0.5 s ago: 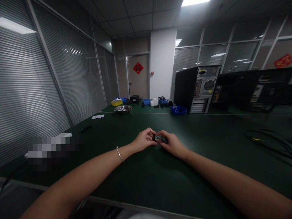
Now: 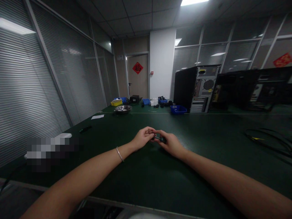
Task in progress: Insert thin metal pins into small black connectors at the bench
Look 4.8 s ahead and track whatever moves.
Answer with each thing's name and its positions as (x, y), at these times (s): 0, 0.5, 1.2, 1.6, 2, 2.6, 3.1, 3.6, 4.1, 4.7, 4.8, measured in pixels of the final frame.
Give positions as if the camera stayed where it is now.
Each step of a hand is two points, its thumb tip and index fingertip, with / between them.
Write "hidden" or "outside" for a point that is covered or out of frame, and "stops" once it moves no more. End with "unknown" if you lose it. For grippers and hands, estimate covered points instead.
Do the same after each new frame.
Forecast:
small black connector: (153, 137) (149, 132) (151, 132) (148, 132) (149, 132) (149, 132) (151, 134) (151, 134) (151, 133) (151, 132) (149, 130)
left hand: (155, 136)/(156, 132) (150, 131)/(153, 127) (151, 133)/(155, 129) (152, 135)/(154, 130) (152, 136)/(154, 131) (153, 135)/(155, 131) (152, 132)/(154, 131) (151, 133)/(154, 132) (150, 132)/(152, 130) (149, 129)/(150, 129) (148, 129)/(148, 127)

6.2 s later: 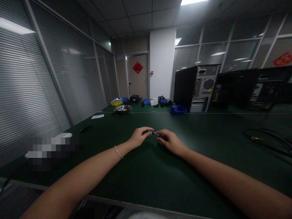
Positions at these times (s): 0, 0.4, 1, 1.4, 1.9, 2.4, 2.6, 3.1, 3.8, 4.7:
small black connector: (149, 132) (150, 133) (151, 133) (151, 135) (152, 142) (151, 141) (151, 140) (154, 136) stops
left hand: (151, 134)/(155, 130) (152, 133)/(155, 131) (152, 132)/(155, 130) (151, 133)/(153, 133) (152, 134)/(154, 137) (154, 149)/(152, 140) (152, 147)/(152, 138) (155, 144)/(155, 134) (156, 145)/(155, 135) (156, 137)/(155, 134)
right hand: (159, 139)/(155, 135) (159, 139)/(155, 136) (159, 138)/(155, 135) (159, 138)/(156, 134) (159, 139)/(156, 136) (158, 145)/(156, 140) (158, 145)/(156, 140) (159, 139)/(158, 135) (159, 141)/(157, 137) (159, 142)/(156, 138)

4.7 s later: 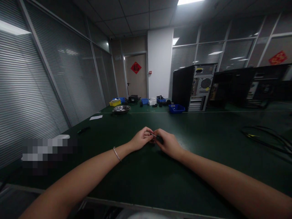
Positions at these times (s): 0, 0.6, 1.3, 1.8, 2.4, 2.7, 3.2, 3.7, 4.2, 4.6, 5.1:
small black connector: (153, 137) (149, 133) (146, 132) stops
left hand: (154, 137)/(154, 134) (150, 132)/(151, 131) (147, 128)/(148, 127) (149, 130)/(149, 130) (151, 135)/(152, 130) stops

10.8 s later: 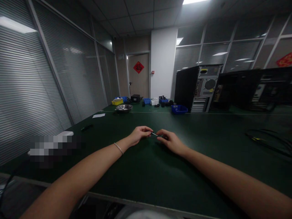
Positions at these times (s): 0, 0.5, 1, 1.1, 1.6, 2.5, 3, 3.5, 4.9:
left hand: (151, 134)/(153, 132) (152, 133)/(153, 131) (151, 133)/(152, 128) (151, 133)/(152, 128) (151, 132)/(152, 128) (151, 130)/(148, 128) (151, 130)/(150, 126) (150, 130)/(154, 127) (152, 133)/(154, 132)

